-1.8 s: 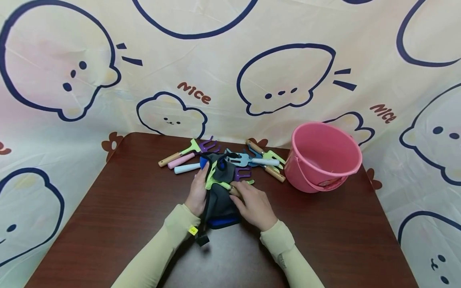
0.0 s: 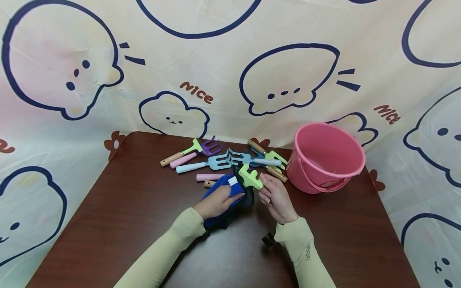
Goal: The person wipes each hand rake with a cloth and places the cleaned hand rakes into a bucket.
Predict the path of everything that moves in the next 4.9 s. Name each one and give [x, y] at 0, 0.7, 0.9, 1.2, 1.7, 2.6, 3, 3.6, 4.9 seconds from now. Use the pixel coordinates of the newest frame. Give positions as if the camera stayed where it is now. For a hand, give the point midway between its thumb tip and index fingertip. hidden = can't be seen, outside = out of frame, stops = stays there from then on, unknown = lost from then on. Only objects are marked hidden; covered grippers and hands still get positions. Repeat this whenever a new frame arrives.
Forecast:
blue and gray cloth: [226, 198] [225, 198] [223, 198] [218, 200] [209, 199] [209, 199] [209, 200] [208, 199] [207, 190]
green rake with wooden handle: [246, 180] [253, 179] [257, 176] [262, 174] [294, 159] [323, 162] [319, 164] stops
green rake with wooden handle: [210, 184] [210, 184] [210, 184] [210, 184] [210, 184] [210, 184] [210, 184] [210, 184] [235, 188]
left hand: [238, 196] [235, 193] [232, 190] [226, 187] [213, 187] [213, 187] [214, 186] [213, 187] [197, 165]
right hand: [254, 177] [271, 172] [277, 170] [283, 168] [305, 173] [331, 164] [328, 164] [328, 163] [248, 194]

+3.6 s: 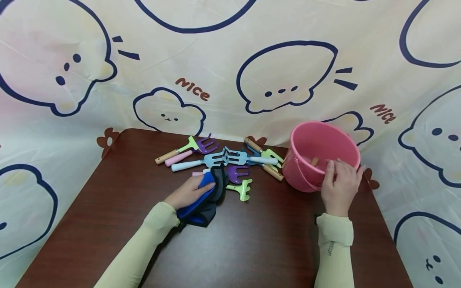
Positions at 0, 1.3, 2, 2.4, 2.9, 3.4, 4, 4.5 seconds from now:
blue and gray cloth: [204, 198] [203, 189] [195, 171] [200, 177] [205, 184] [209, 193] [207, 199] [209, 193]
green rake with wooden handle: [230, 187] [231, 187] [250, 177] [253, 182] [235, 203] [232, 206] [233, 198] [233, 181]
left hand: [209, 186] [192, 163] [170, 162] unknown
right hand: [324, 162] [244, 192] [265, 172] [266, 169] [245, 180] [241, 183] [237, 180] [229, 193]

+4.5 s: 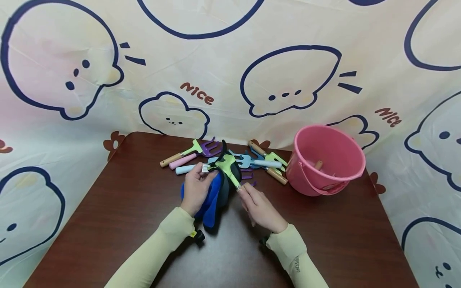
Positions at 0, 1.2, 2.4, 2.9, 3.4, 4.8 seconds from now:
blue and gray cloth: [212, 196] [213, 199] [216, 197] [217, 195] [211, 193] [227, 211]
green rake with wooden handle: [236, 183] [232, 188] [233, 191] [235, 190] [234, 189] [219, 174]
left hand: [211, 170] [214, 169] [211, 170] [210, 170] [197, 175] [223, 179]

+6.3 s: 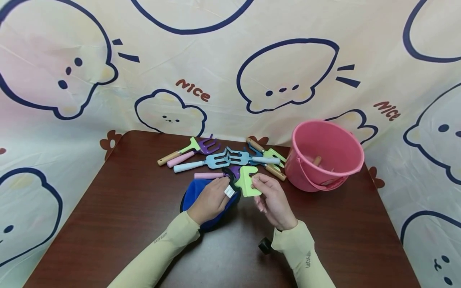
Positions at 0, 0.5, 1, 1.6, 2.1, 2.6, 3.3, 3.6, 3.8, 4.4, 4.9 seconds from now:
green rake with wooden handle: [241, 183] [241, 183] [247, 180] [314, 158] [333, 155] [330, 162] [331, 164] [332, 173] stops
left hand: [229, 188] [230, 188] [228, 188] [221, 183] [220, 181] [219, 180] [219, 182] [219, 178] [217, 178] [205, 171] [202, 171]
right hand: [248, 181] [256, 178] [270, 176] [334, 170] [332, 164] [334, 162] [334, 161] [339, 159] [337, 158] [238, 178] [238, 186]

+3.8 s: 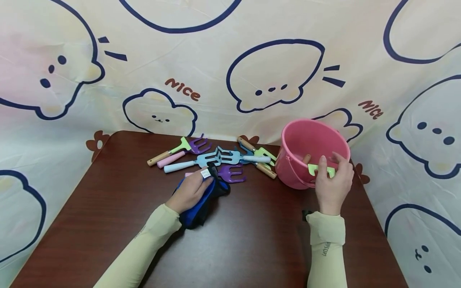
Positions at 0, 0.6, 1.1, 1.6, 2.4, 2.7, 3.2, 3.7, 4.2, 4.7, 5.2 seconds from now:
blue and gray cloth: [201, 200] [199, 193] [198, 193] [197, 191] [172, 172] [192, 181] [190, 190] stops
purple rake with pink handle: [218, 174] [218, 174] [218, 174] [218, 174] [236, 172] [231, 183] [230, 189] [237, 189] stops
left hand: [208, 177] [196, 170] [193, 171] [188, 170] [151, 149] [192, 167] [217, 188] [222, 198] [221, 201] [217, 199] [216, 199]
right hand: [324, 156] [229, 177] [229, 185] [233, 184] [251, 176] [247, 178] [242, 182] [242, 185] [243, 188] [251, 186] [252, 186]

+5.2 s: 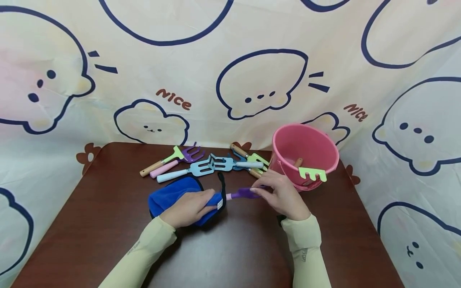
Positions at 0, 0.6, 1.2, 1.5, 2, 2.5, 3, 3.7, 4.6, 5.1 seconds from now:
blue and gray cloth: [184, 199] [183, 201] [182, 203] [182, 203] [183, 204] [187, 207] [196, 210] stops
purple rake with pink handle: [231, 196] [233, 197] [238, 194] [240, 193] [241, 189] [239, 187] [216, 171] [215, 176] [248, 177] [255, 174]
left hand: [210, 205] [210, 207] [207, 200] [207, 198] [204, 192] [199, 183] [215, 173] [214, 180] [225, 195] [224, 195]
right hand: [246, 191] [248, 191] [257, 190] [260, 189] [261, 185] [248, 187] [228, 177] [223, 179] [239, 175] [248, 171]

